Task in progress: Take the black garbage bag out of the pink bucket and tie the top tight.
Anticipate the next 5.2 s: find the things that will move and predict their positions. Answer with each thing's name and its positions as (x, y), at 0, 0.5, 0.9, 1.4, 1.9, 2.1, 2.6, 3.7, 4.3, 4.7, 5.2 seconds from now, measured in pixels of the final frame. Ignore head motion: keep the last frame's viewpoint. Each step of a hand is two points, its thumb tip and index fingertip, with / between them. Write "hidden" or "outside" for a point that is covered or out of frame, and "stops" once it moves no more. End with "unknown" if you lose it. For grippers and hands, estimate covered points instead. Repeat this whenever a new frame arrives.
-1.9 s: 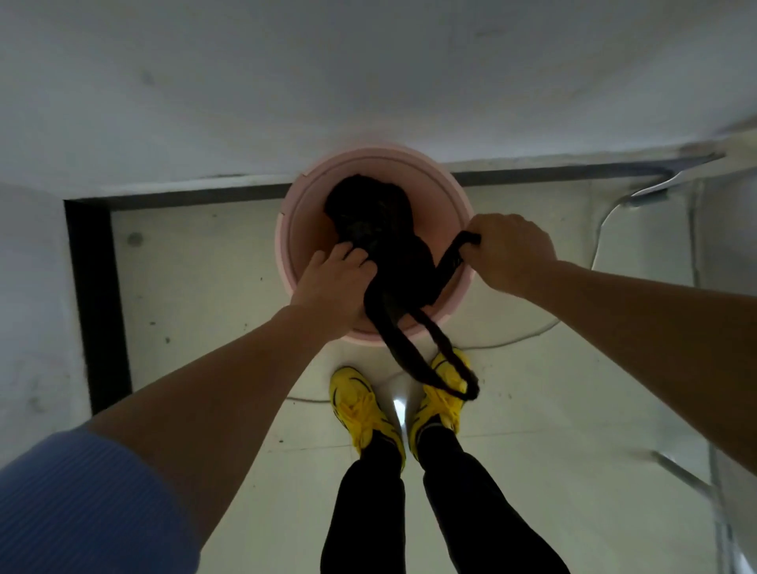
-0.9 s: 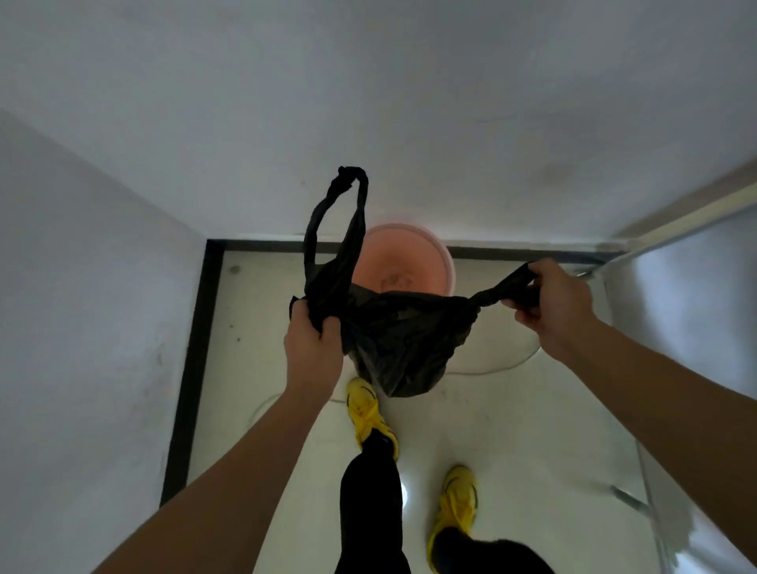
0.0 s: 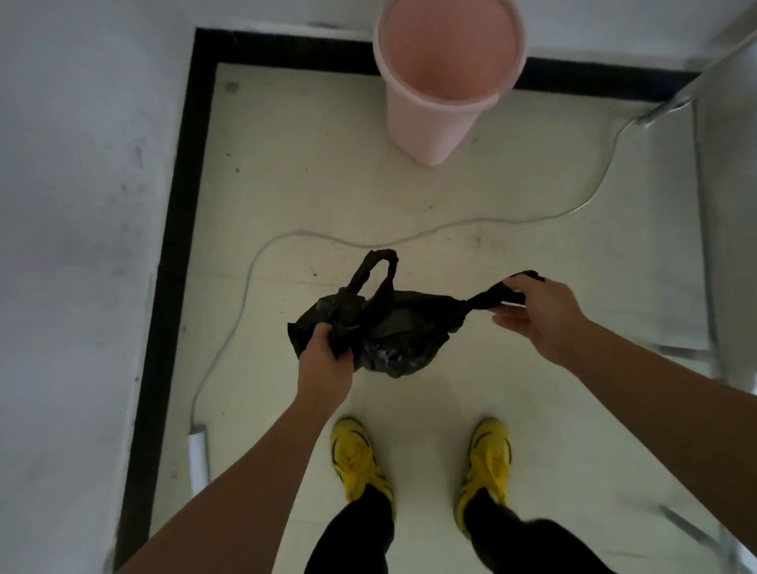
black garbage bag: (393, 331) (381, 338) (374, 329) (378, 336) (377, 329) (377, 334) (387, 337) stops
left hand: (346, 342)/(344, 334) (346, 294)/(337, 285) (356, 308)/(344, 291) (336, 285)/(336, 282) (349, 304)/(353, 294) (359, 308)/(364, 297) (363, 298)/(365, 286) (362, 309)/(360, 316) (361, 289)/(368, 286) (361, 302)/(363, 304) (376, 311)/(376, 302)
right hand: (506, 283)/(503, 285) (402, 335)/(430, 290) (408, 262)/(402, 264) (388, 312)/(391, 299) (400, 291)/(385, 280) (390, 286)/(382, 291) (392, 298)/(392, 301) (398, 286)/(392, 294) (381, 290)/(384, 303) (376, 294)/(377, 304) (392, 281)/(400, 284)

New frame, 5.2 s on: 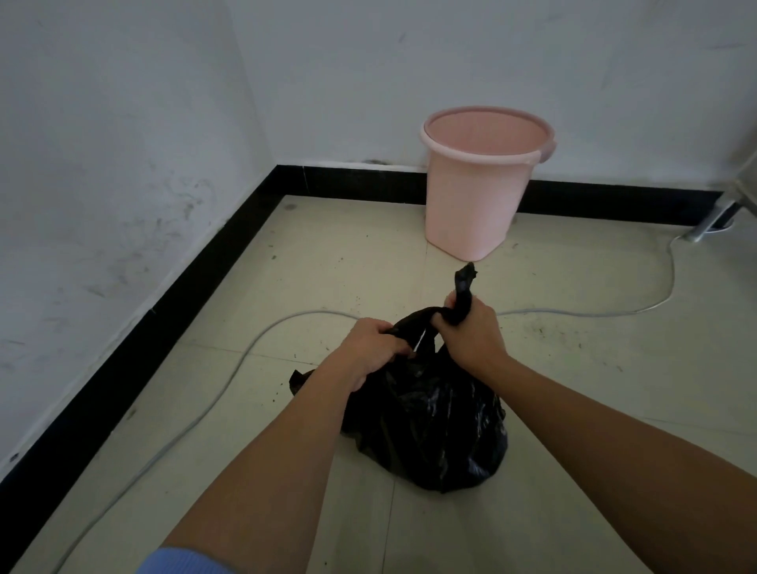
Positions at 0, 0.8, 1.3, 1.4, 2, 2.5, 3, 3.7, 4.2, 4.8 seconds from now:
black garbage bag: (426, 417) (418, 403) (424, 392) (425, 392) (419, 397) (418, 388) (440, 450) (405, 440) (409, 402) (400, 403)
left hand: (412, 354)/(411, 346) (374, 319)/(376, 294) (375, 345)/(357, 370) (388, 348)/(349, 385) (367, 344)/(340, 355) (363, 323)/(352, 331) (374, 287)/(371, 285) (322, 324)/(321, 312) (407, 370)/(399, 362) (387, 346)/(392, 347)
right hand: (436, 316)/(447, 316) (457, 290)/(442, 309) (523, 307)/(505, 315) (523, 298)/(511, 308) (447, 343)/(457, 349) (431, 291)/(426, 306) (398, 379)/(398, 383) (423, 344)/(425, 371) (435, 313)/(424, 337) (422, 347)/(425, 342)

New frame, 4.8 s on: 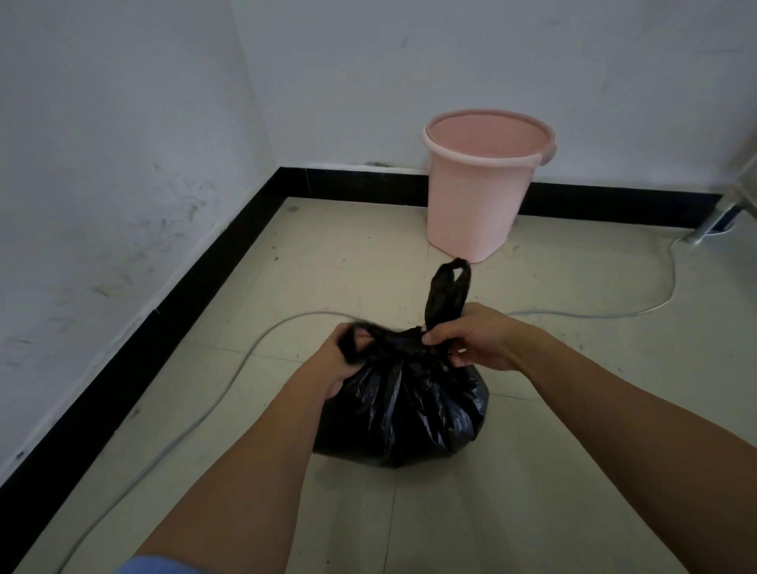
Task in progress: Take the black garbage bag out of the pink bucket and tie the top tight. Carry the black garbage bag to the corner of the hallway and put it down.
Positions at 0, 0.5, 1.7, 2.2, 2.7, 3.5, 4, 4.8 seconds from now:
black garbage bag: (402, 402) (400, 411) (419, 417) (443, 438) (425, 424) (412, 401) (410, 405) hidden
left hand: (390, 346)/(394, 347) (400, 367)/(404, 368) (422, 339)/(426, 342) (447, 355)/(435, 341) (429, 337)/(432, 335) (378, 328)/(385, 332) (365, 374)/(365, 378) unknown
right hand: (425, 347)/(427, 341) (423, 340)/(440, 342) (472, 309)/(465, 317) (482, 317)/(470, 325) (476, 310)/(464, 314) (489, 308)/(480, 312) (476, 348)/(461, 351) unknown

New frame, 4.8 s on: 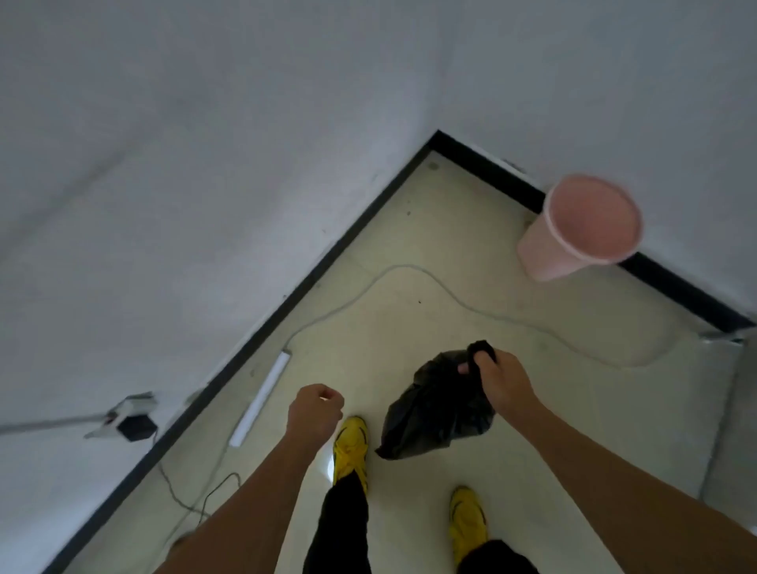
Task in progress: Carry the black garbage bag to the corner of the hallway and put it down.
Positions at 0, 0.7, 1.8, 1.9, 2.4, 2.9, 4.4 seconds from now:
black garbage bag: (440, 405) outside hidden hidden hidden hidden outside
left hand: (338, 400)/(343, 406) outside unknown
right hand: (476, 350)/(466, 377) outside unknown

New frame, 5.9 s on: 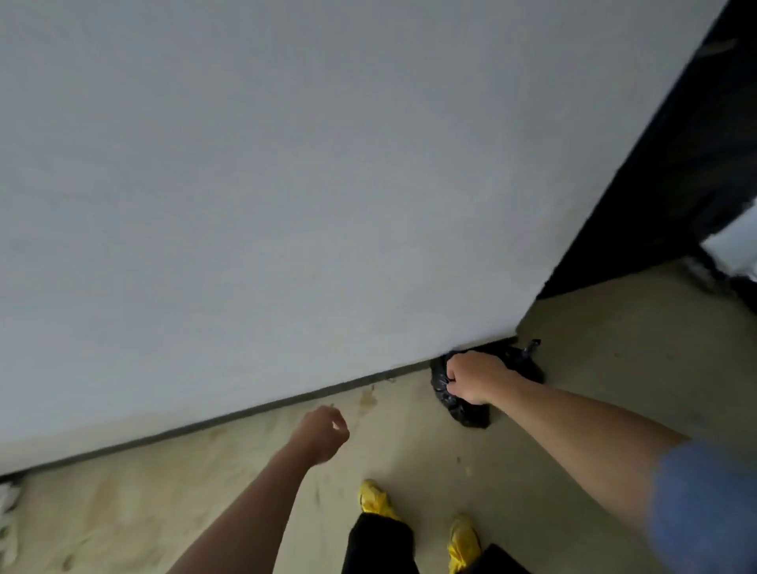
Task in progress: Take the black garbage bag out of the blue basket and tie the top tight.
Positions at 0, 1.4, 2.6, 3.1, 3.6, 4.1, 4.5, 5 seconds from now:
right hand: (456, 384)/(465, 389) outside unknown

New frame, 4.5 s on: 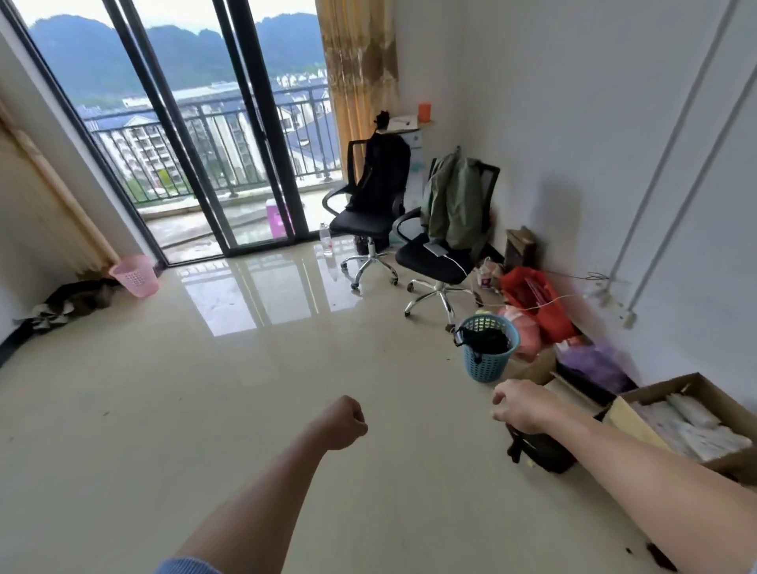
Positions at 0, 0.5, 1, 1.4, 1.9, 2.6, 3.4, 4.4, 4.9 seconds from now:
black garbage bag: (485, 341) (485, 341) (485, 341) (485, 341) (485, 341) (479, 333) (442, 298) (419, 369) (423, 376)
left hand: (359, 429)/(361, 432) (384, 285)/(386, 286) (396, 246)/(395, 250) (428, 247)/(429, 246) (451, 283)/(453, 281) (450, 311)/(450, 315) (414, 282)/(415, 286) (406, 368)/(423, 352) (427, 355)/(424, 358)
right hand: (490, 416)/(493, 405) (462, 287)/(466, 292) (462, 260)/(465, 263) (477, 273)/(478, 279) (481, 306)/(489, 315) (487, 335)/(487, 336) (454, 299)/(452, 300) (432, 350)/(433, 357) (444, 381)/(450, 380)

